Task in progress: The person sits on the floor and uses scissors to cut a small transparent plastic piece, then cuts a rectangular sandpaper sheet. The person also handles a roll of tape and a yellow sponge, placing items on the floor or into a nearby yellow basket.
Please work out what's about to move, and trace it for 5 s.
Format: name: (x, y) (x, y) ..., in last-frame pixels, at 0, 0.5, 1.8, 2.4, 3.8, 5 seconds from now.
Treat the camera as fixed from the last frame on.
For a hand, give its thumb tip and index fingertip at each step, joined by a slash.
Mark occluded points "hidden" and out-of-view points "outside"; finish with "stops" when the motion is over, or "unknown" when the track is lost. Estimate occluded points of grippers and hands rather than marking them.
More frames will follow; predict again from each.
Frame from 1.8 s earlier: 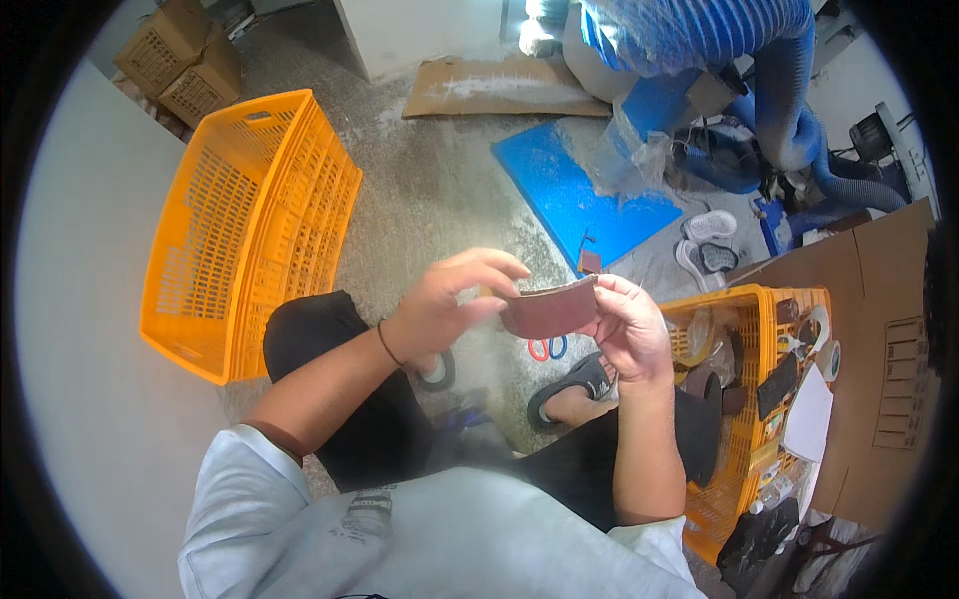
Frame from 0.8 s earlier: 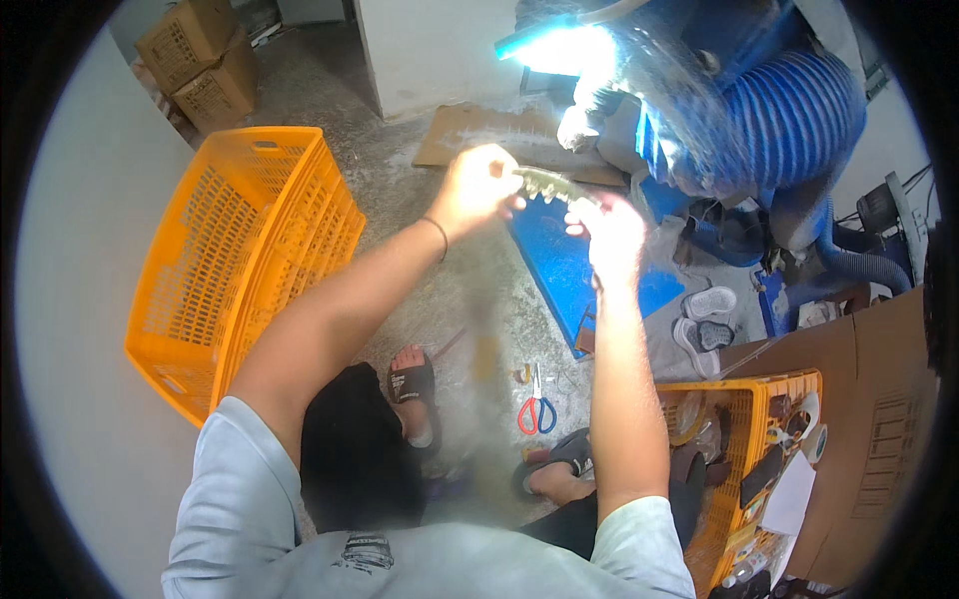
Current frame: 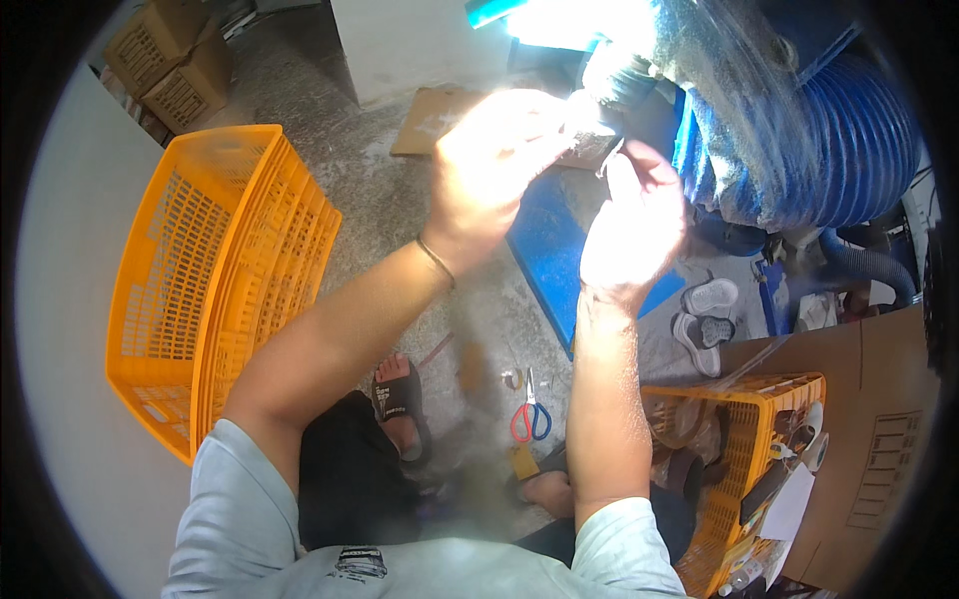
worn brown sandpaper piece: (593, 145) (595, 134) (558, 337) hidden hidden hidden
yellow-backed sandpaper rectangle: (472, 364) (472, 364) (472, 364) (472, 364) (522, 275) (610, 159)
left hand: (563, 144)/(561, 122) (569, 143)/(581, 106) (505, 338)/(511, 317) (493, 464)/(491, 459) (490, 264)/(489, 253) (550, 144)/(550, 112)
right hand: (611, 157)/(626, 141) (598, 140)/(613, 134) (580, 328)/(572, 327) (531, 455)/(535, 451) (543, 287)/(559, 262) (618, 162)/(622, 135)

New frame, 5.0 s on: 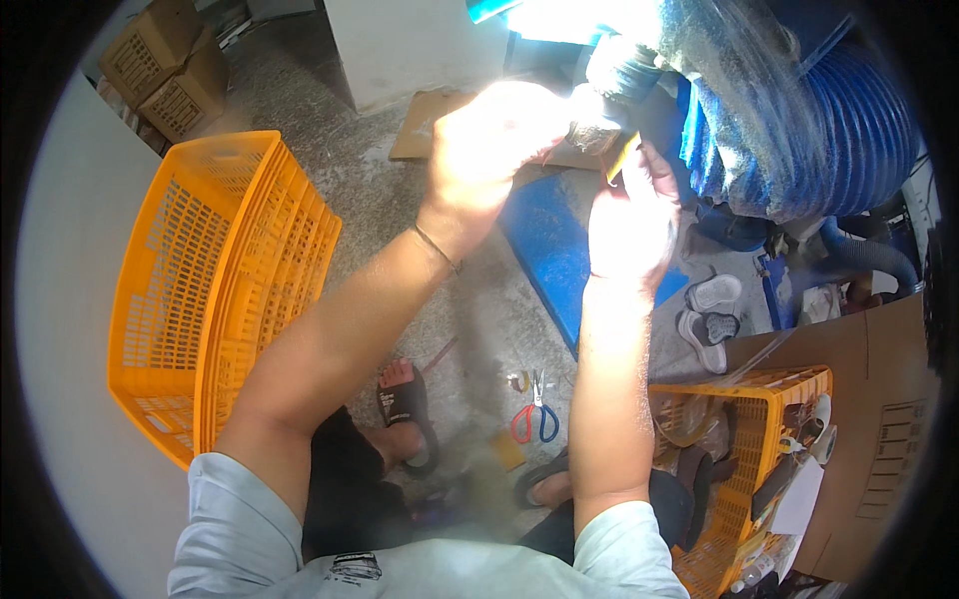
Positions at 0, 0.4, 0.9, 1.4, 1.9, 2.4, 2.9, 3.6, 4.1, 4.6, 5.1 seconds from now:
yellow-backed sandpaper rectangle: (617, 150) (605, 129) (604, 123) (538, 226) (469, 367) (475, 385) (513, 364) (574, 410) (538, 425) (556, 411) (508, 434)
yellow-backed sandpaper rectangle: (508, 451) (508, 451) (508, 451) (508, 451) (508, 451) (503, 446) (511, 405) (685, 429) (588, 486) stops
long curved sandpaper strip: (686, 427) (686, 427) (686, 427) (686, 427) (686, 427) (686, 427) (686, 427) (686, 427) (686, 427) (679, 438) (660, 460)
left hand: (557, 136)/(557, 104) (582, 142)/(582, 96) (588, 142)/(585, 102) (513, 193)/(518, 181) (456, 355)/(473, 353) (465, 372)/(473, 370) (496, 350)/(504, 352) (554, 391)/(552, 382) (526, 419)/(527, 412) (538, 418)/(542, 409) (485, 434)/(480, 425)
right hand: (625, 154)/(627, 128) (596, 139)/(609, 123) (592, 127)/(603, 122) (566, 250)/(566, 247) (527, 460)/(529, 461) (514, 453)/(515, 454) (527, 410)/(527, 406) (695, 419)/(696, 408) (595, 492)/(600, 491) (666, 433)/(665, 433) (627, 479)/(634, 468)

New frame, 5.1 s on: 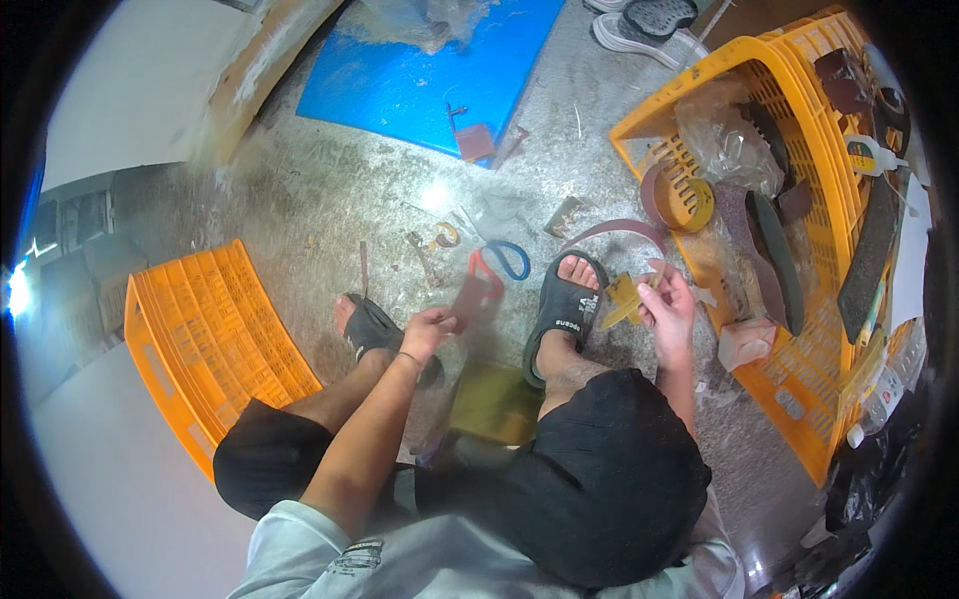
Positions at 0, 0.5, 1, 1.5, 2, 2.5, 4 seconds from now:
yellow-backed sandpaper rectangle: (477, 297) (460, 307) stops
long curved sandpaper strip: (656, 247) (336, 181) (91, 186) (44, 316) (79, 338) (84, 316) (69, 349)
left hand: (454, 312)/(447, 303) (310, 218)/(306, 204) (120, 195)/(131, 182) (68, 220)/(58, 207) (68, 208)/(65, 173) (92, 168)/(76, 161) (75, 205)/(62, 192)
right hand: (641, 284)/(650, 260) (477, 185)/(465, 140) (142, 84)/(171, 88) (49, 231)/(68, 218) (61, 297)/(78, 247) (57, 267)/(69, 216) (61, 277)/(58, 211)

